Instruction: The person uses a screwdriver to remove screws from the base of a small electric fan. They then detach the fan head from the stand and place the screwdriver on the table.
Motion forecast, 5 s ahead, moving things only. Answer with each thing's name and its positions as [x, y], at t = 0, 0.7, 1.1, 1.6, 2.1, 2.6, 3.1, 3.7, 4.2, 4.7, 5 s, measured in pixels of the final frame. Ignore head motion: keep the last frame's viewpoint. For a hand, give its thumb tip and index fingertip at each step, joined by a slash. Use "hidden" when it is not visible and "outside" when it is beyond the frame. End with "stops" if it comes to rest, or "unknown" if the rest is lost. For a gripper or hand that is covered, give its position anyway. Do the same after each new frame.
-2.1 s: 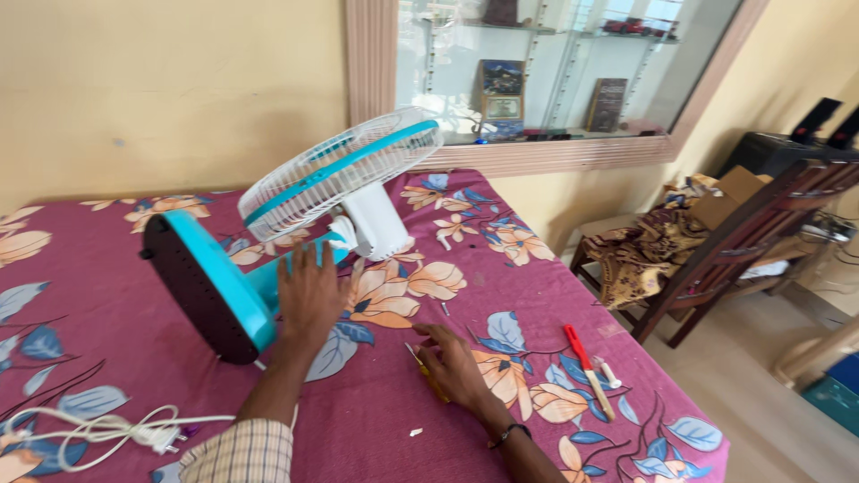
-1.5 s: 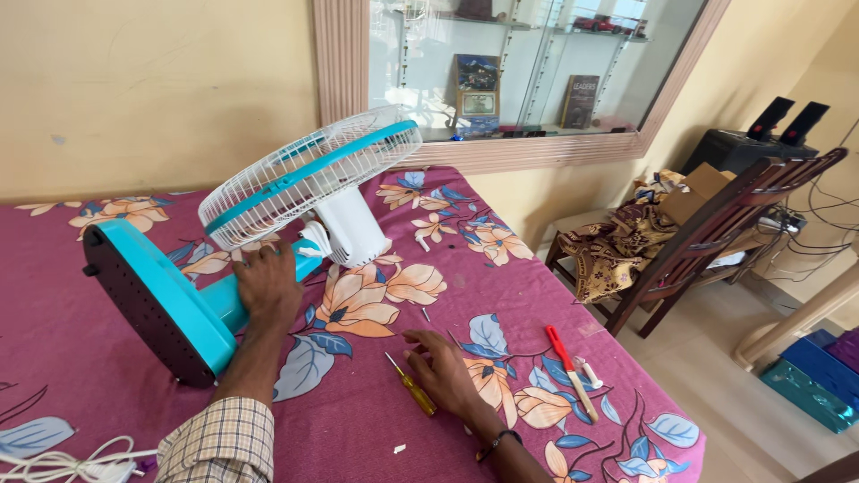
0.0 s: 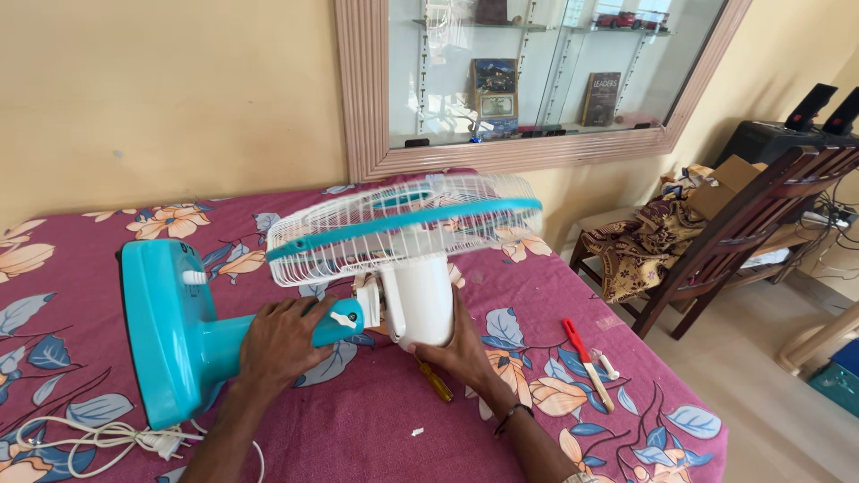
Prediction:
left hand: [334, 351]/[333, 291] [335, 353]/[335, 296] [339, 361]/[322, 299] [336, 362]/[315, 306] [340, 362]/[313, 307] [338, 352]/[311, 305] [343, 358]/[314, 304] [333, 356]/[323, 299] stops
right hand: [409, 351]/[447, 283] [406, 357]/[458, 291] [375, 336]/[391, 330] [334, 328]/[363, 337] [337, 321]/[368, 353] [340, 318]/[361, 343] [419, 339]/[426, 347] [420, 350]/[478, 292] [406, 343]/[464, 294] [406, 342]/[464, 284] [411, 337]/[471, 276]

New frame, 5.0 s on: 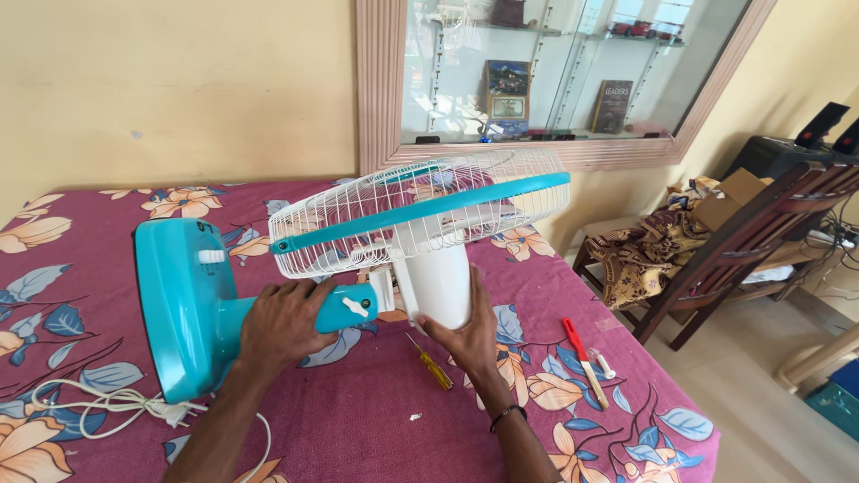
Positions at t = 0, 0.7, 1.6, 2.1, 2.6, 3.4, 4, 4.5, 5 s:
teal and white table fan: [380, 271] [392, 235] [406, 247] [425, 263] [431, 267] stops
white power cord with plug: [121, 401] [121, 401] [121, 401] [121, 401] [121, 401] [121, 401] [121, 401] [146, 410] [181, 412]
yellow-handled screwdriver: [432, 365] [432, 365] [432, 365] [432, 365] [432, 365] [432, 365] [432, 365] [432, 365] [362, 362]
left hand: [336, 334]/[332, 280] [367, 301]/[348, 249] [375, 307]/[355, 259] [392, 319]/[377, 266] [388, 318]/[380, 271] [374, 339]/[368, 285] [225, 403]/[207, 384] [155, 432]/[162, 385] [186, 420]/[187, 393]
right hand: [419, 321]/[478, 266] [440, 275]/[499, 221] [446, 293]/[508, 244] [458, 312]/[514, 276] [458, 315]/[512, 279] [458, 324]/[513, 281] [391, 366]/[402, 340] [368, 360]/[353, 341] [370, 363]/[368, 344]

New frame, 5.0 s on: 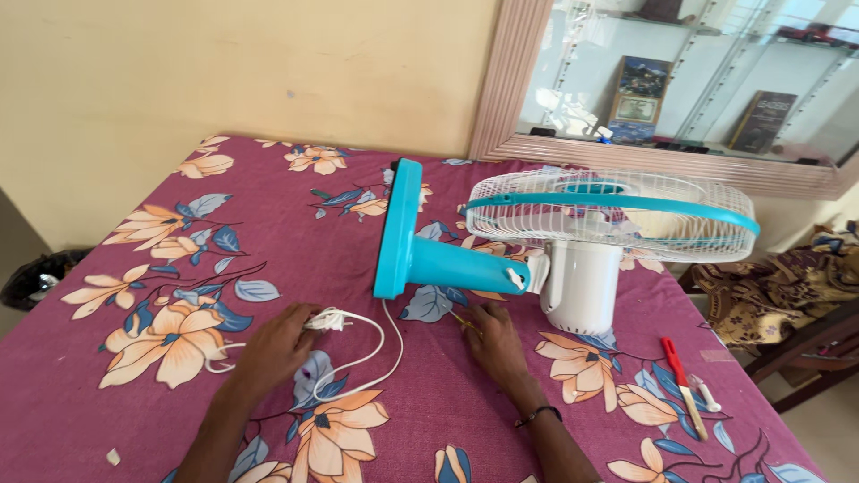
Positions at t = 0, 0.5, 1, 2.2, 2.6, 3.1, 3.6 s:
white power cord with plug: [306, 329] [443, 339] [429, 351] [466, 318] [466, 301] [441, 306] [435, 312]
yellow-handled screwdriver: [467, 325] [502, 333] [547, 335] hidden [549, 354] stops
left hand: [317, 334]/[320, 313] [450, 341]/[461, 318] [429, 417]/[440, 326] [466, 334]/[462, 304] [453, 306]/[455, 297] [426, 286]/[436, 275] [450, 309]/[436, 288]
right hand: [466, 330]/[467, 312] [509, 338]/[505, 325] [550, 348]/[549, 332] [495, 326]/[500, 299] [476, 310]/[488, 280] [422, 340]/[475, 281] [442, 319]/[456, 298]

